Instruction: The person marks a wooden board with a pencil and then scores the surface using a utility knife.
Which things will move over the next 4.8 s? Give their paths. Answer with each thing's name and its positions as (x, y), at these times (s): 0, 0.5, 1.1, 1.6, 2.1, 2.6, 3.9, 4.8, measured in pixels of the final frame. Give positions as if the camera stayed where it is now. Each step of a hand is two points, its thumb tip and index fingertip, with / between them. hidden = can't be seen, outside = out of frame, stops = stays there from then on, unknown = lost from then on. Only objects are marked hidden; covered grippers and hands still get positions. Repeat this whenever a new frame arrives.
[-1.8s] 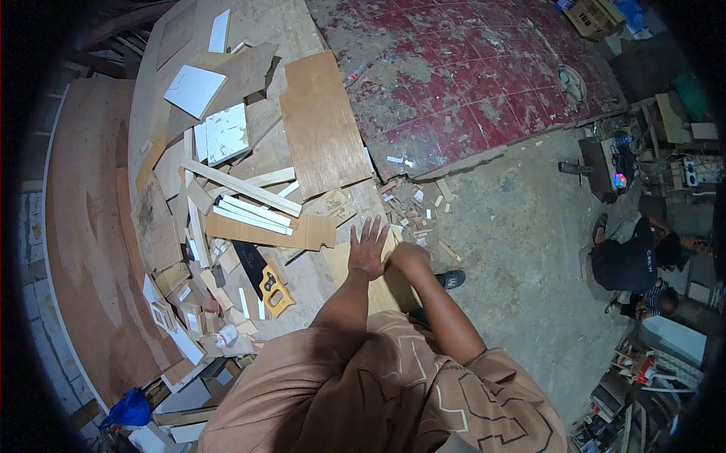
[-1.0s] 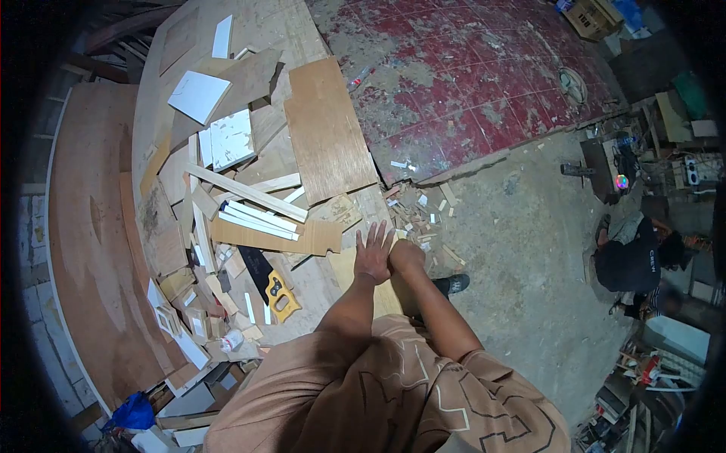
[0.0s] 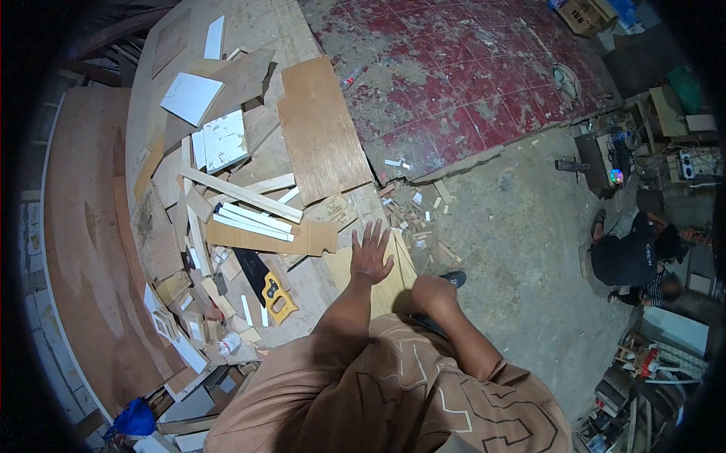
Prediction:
utility knife: hidden hidden (408, 270) hidden hidden hidden (417, 282) (416, 282)
right hand: (417, 291)/(421, 289) (417, 289)/(421, 288) (409, 279)/(414, 278) (397, 264)/(402, 262) (395, 264)/(399, 262) (410, 284)/(413, 283) (417, 292)/(419, 293) (392, 258)/(400, 252)

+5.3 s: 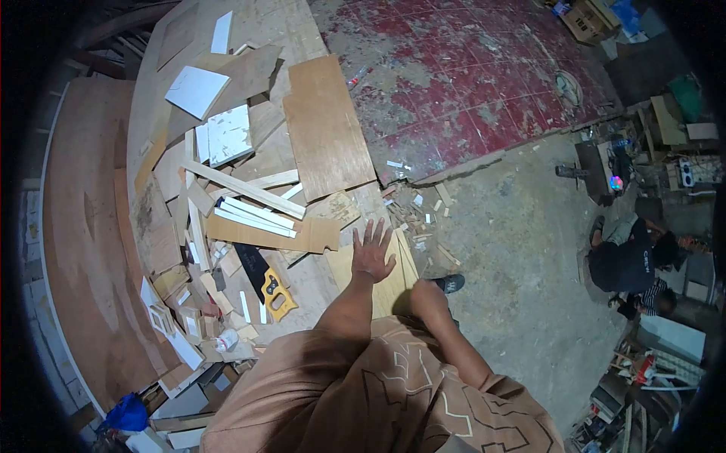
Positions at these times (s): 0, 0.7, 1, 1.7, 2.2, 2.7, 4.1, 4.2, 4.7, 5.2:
utility knife: (417, 281) (423, 275) (414, 271) (410, 262) hidden hidden hidden hidden hidden (414, 256)
right hand: (413, 294)/(416, 293) (420, 286)/(424, 284) (413, 283)/(418, 280) (408, 273)/(411, 271) (401, 260)/(406, 261) (403, 267)/(407, 268) (400, 258)/(403, 259) (400, 259)/(403, 260) (427, 284)/(428, 283) (414, 270)/(417, 269)

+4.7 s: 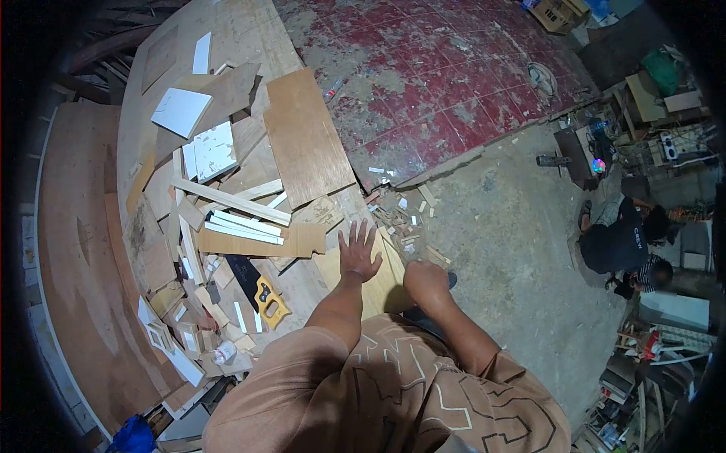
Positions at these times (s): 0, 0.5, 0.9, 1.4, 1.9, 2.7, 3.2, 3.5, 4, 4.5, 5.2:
utility knife: hidden (398, 250) (402, 259) (407, 269) (412, 279) (411, 280) (411, 280) (405, 271) (396, 256) (389, 243) (402, 269)
right hand: (412, 275)/(413, 274) (399, 263)/(402, 263) (383, 255)/(386, 257) (403, 281)/(407, 280) (410, 290)/(413, 290) (397, 277)/(400, 276) (412, 291)/(413, 291) (382, 250)/(385, 251) (403, 283)/(406, 283) (382, 255)/(389, 248) (399, 278)/(402, 277)

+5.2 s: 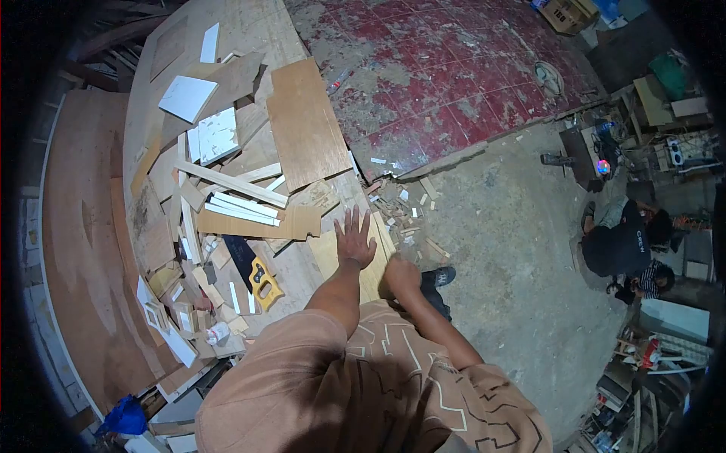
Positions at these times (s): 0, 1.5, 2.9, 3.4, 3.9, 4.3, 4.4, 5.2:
utility knife: (395, 255) (404, 285) (397, 265) (401, 273) (391, 258) (392, 256) stops
right hand: (391, 263)/(395, 263) (402, 290)/(408, 288) (394, 276)/(399, 276) (399, 281)/(403, 280) (390, 267)/(395, 266) (379, 239)/(384, 240) (377, 239)/(381, 239) (388, 259)/(391, 260)

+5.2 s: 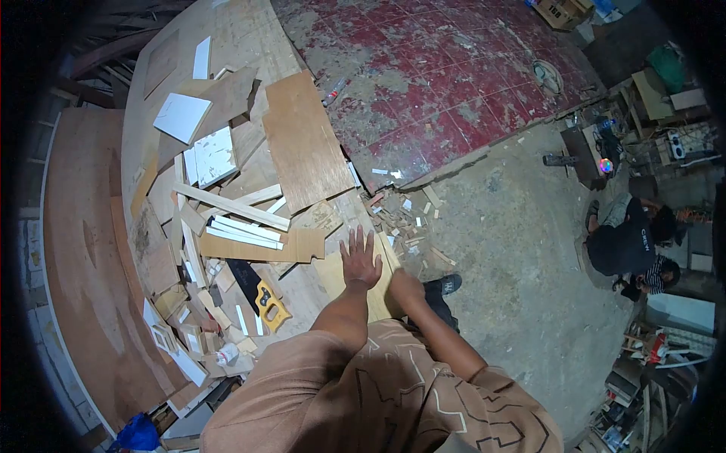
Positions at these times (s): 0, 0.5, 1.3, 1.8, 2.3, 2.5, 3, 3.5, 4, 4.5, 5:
utility knife: (398, 270) hidden hidden hidden (400, 268) (390, 247) (395, 259) (401, 273) (407, 290) (400, 268) (386, 248)
right hand: (395, 279)/(398, 280) (382, 262)/(385, 262) (384, 265)/(388, 266) (386, 260)/(390, 260) (399, 278)/(401, 277) (387, 258)/(390, 257) (386, 258)/(388, 260) (400, 282)/(404, 282) (407, 299)/(411, 296) (397, 280)/(400, 278) (382, 255)/(386, 255)

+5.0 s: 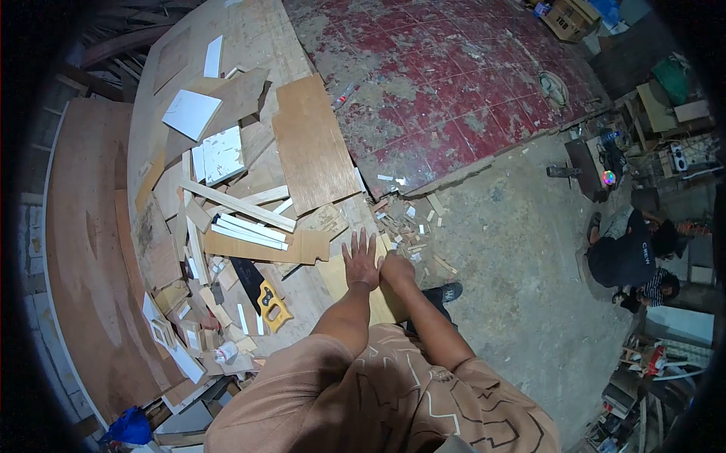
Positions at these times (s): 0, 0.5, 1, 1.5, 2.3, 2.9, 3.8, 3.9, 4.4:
utility knife: (390, 253) (401, 272) (413, 293) (408, 291) (411, 294) (414, 298) (394, 268) hidden hidden
right hand: (386, 259)/(390, 260) (390, 267)/(394, 266) (412, 304)/(416, 301) (407, 301)/(410, 300) (409, 301)/(412, 300) (413, 310)/(415, 307) (394, 282)/(397, 276) (387, 273)/(391, 266) (398, 288)/(405, 286)

